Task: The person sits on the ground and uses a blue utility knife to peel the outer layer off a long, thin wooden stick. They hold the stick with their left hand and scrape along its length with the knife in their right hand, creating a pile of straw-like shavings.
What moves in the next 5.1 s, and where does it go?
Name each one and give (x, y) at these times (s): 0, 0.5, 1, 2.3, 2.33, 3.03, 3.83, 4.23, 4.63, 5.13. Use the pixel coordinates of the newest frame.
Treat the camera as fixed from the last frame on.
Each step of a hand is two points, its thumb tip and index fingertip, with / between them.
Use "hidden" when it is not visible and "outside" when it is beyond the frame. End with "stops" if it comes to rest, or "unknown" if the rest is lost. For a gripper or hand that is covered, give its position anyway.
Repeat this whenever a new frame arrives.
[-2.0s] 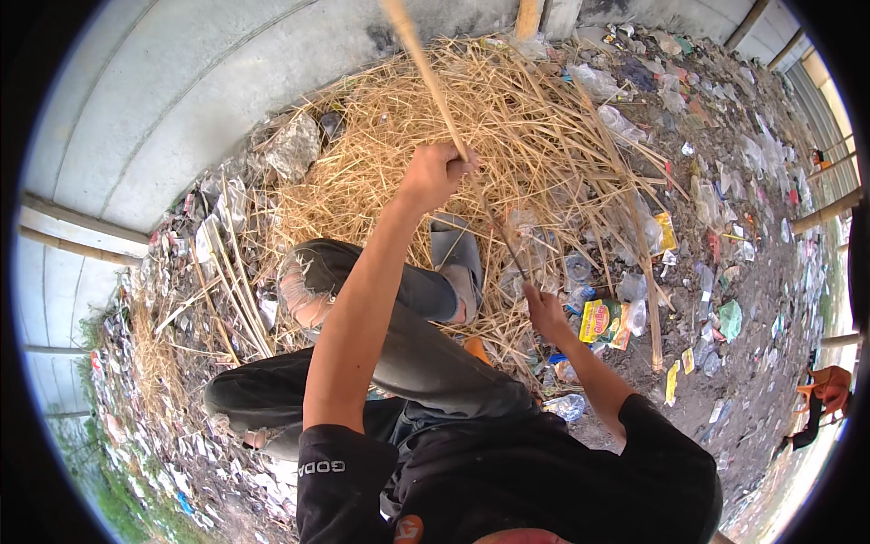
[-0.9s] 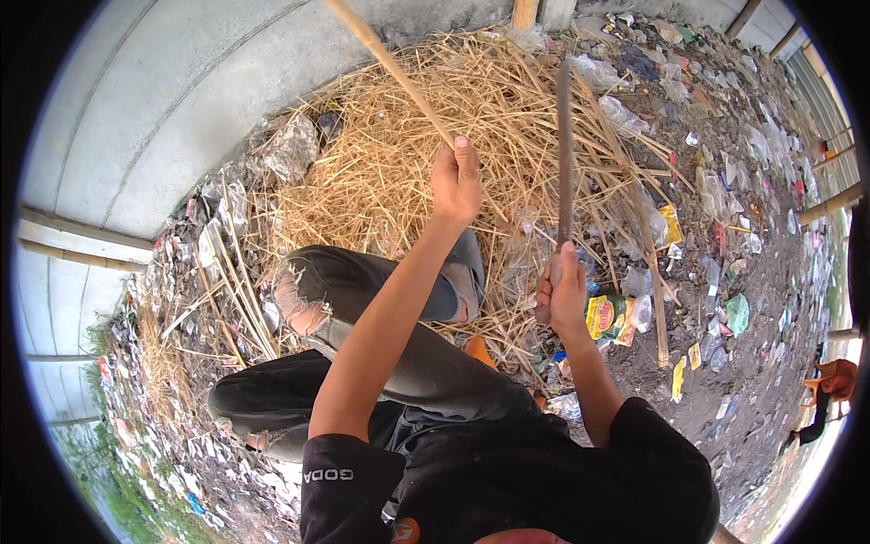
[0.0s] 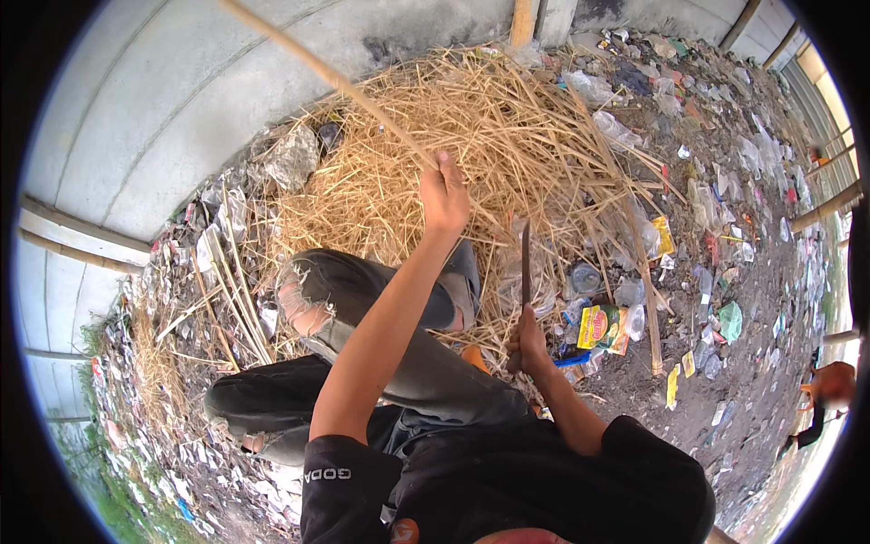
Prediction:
long thin bamboo stick: (381, 116) (380, 114) (441, 101) (379, 116) (387, 117) (391, 101) (422, 103) (390, 100) (421, 100) (323, 94)
long steel machete: (526, 279) (545, 220) (619, 224) (548, 236) (561, 216) (682, 230) (530, 208) (511, 274) (507, 273) (570, 270)
left hand: (444, 150)/(455, 174) (410, 126)/(435, 161) (472, 104)/(468, 144) (457, 161)/(426, 171) (456, 163)/(425, 173) (453, 138)/(433, 155) (476, 152)/(456, 167) (460, 150)/(439, 167) (474, 158)/(449, 174) (393, 116)/(380, 151)
right hand: (528, 305)/(519, 330) (537, 294)/(524, 315) (555, 299)/(540, 315) (562, 272)/(548, 301) (572, 260)/(555, 291) (601, 296)/(565, 301) (547, 276)/(531, 306) (526, 311)/(523, 338) (534, 299)/(532, 327) (568, 321)/(587, 310)

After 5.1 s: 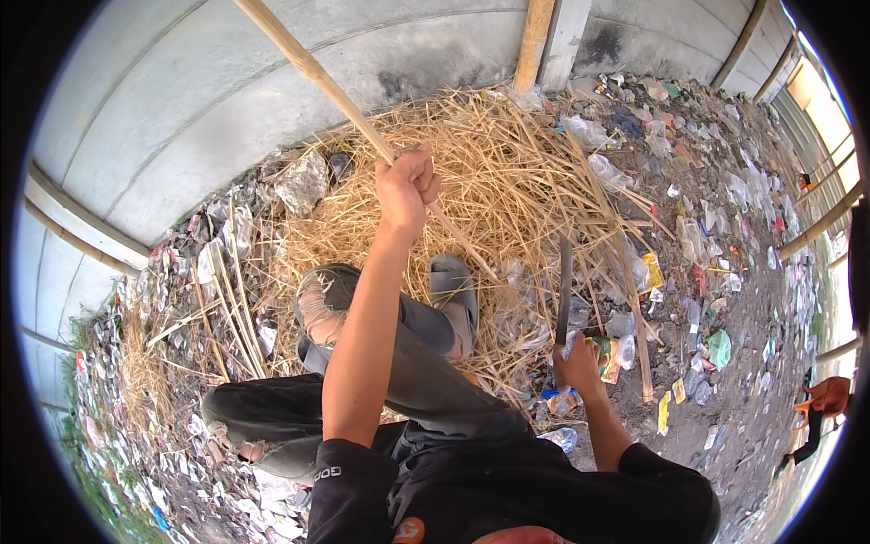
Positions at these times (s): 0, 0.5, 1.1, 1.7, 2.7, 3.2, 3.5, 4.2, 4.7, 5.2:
long thin bamboo stick: (359, 120) (360, 197) (479, 172) (382, 137) (417, 138) (420, 150) (417, 156) (401, 176) stops
long steel machete: (564, 299) (517, 381) hidden hidden hidden hidden hidden hidden hidden hidden
black smartphone: hidden (274, 526) (336, 517) (335, 513) (268, 420) (294, 438) (325, 462) (309, 463) stops
left hand: (419, 147)/(405, 178) (247, 264)/(232, 225) (342, 513)/(340, 530) (344, 504)/(344, 523) (278, 427)/(267, 404) (299, 443)/(287, 426) (298, 457)/(312, 452) (305, 460)/(298, 456) (317, 457)/(299, 457) (327, 458)/(297, 456)
right hand: (561, 347)/(580, 337) (465, 280)/(469, 277) (481, 196)/(468, 200) (446, 238)/(441, 241) (469, 256)/(461, 258) (465, 258)/(456, 263) (463, 262)/(455, 265) (451, 275)/(445, 279) stops

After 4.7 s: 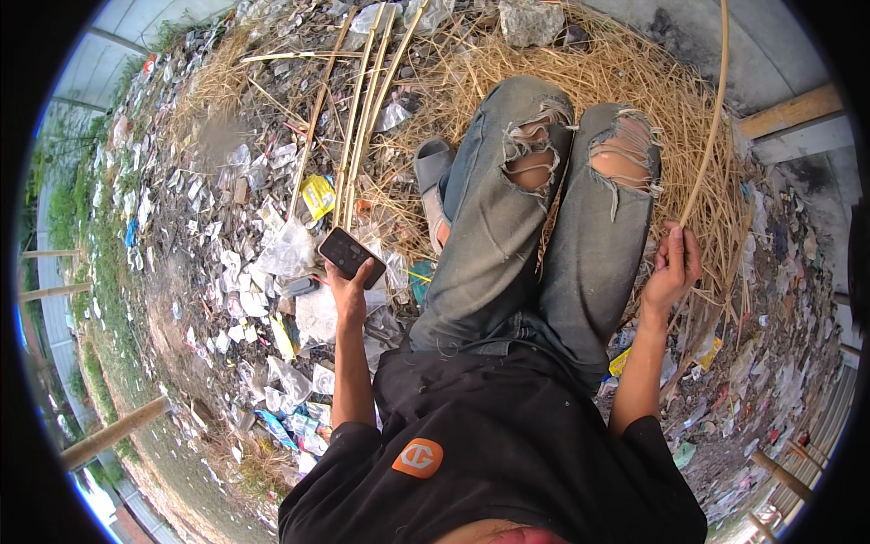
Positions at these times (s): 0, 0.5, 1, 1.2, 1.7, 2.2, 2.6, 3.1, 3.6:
long thin bamboo stick: (715, 125) (713, 123) (712, 122) (710, 122) (707, 124) (705, 120) (703, 122) (713, 124) (706, 79)
black smartphone: (352, 257) (355, 255) (360, 258) (365, 271) (355, 262) (351, 264) (336, 282) (309, 330) (311, 319)
left hand: (367, 261)/(345, 247) (379, 269)/(345, 246) (370, 265)/(353, 251) (338, 257)/(352, 255) (359, 261)/(349, 253) (354, 262)/(339, 255) (343, 268)/(323, 266) (316, 319)/(292, 323) (321, 314)/(297, 323)
right hand: (681, 226)/(666, 222) (679, 227)/(665, 221) (679, 228)/(663, 223) (677, 228)/(662, 222) (673, 230)/(658, 226) (672, 228)/(657, 225) (674, 228)/(659, 224) (679, 228)/(662, 224) (705, 193)/(697, 191)

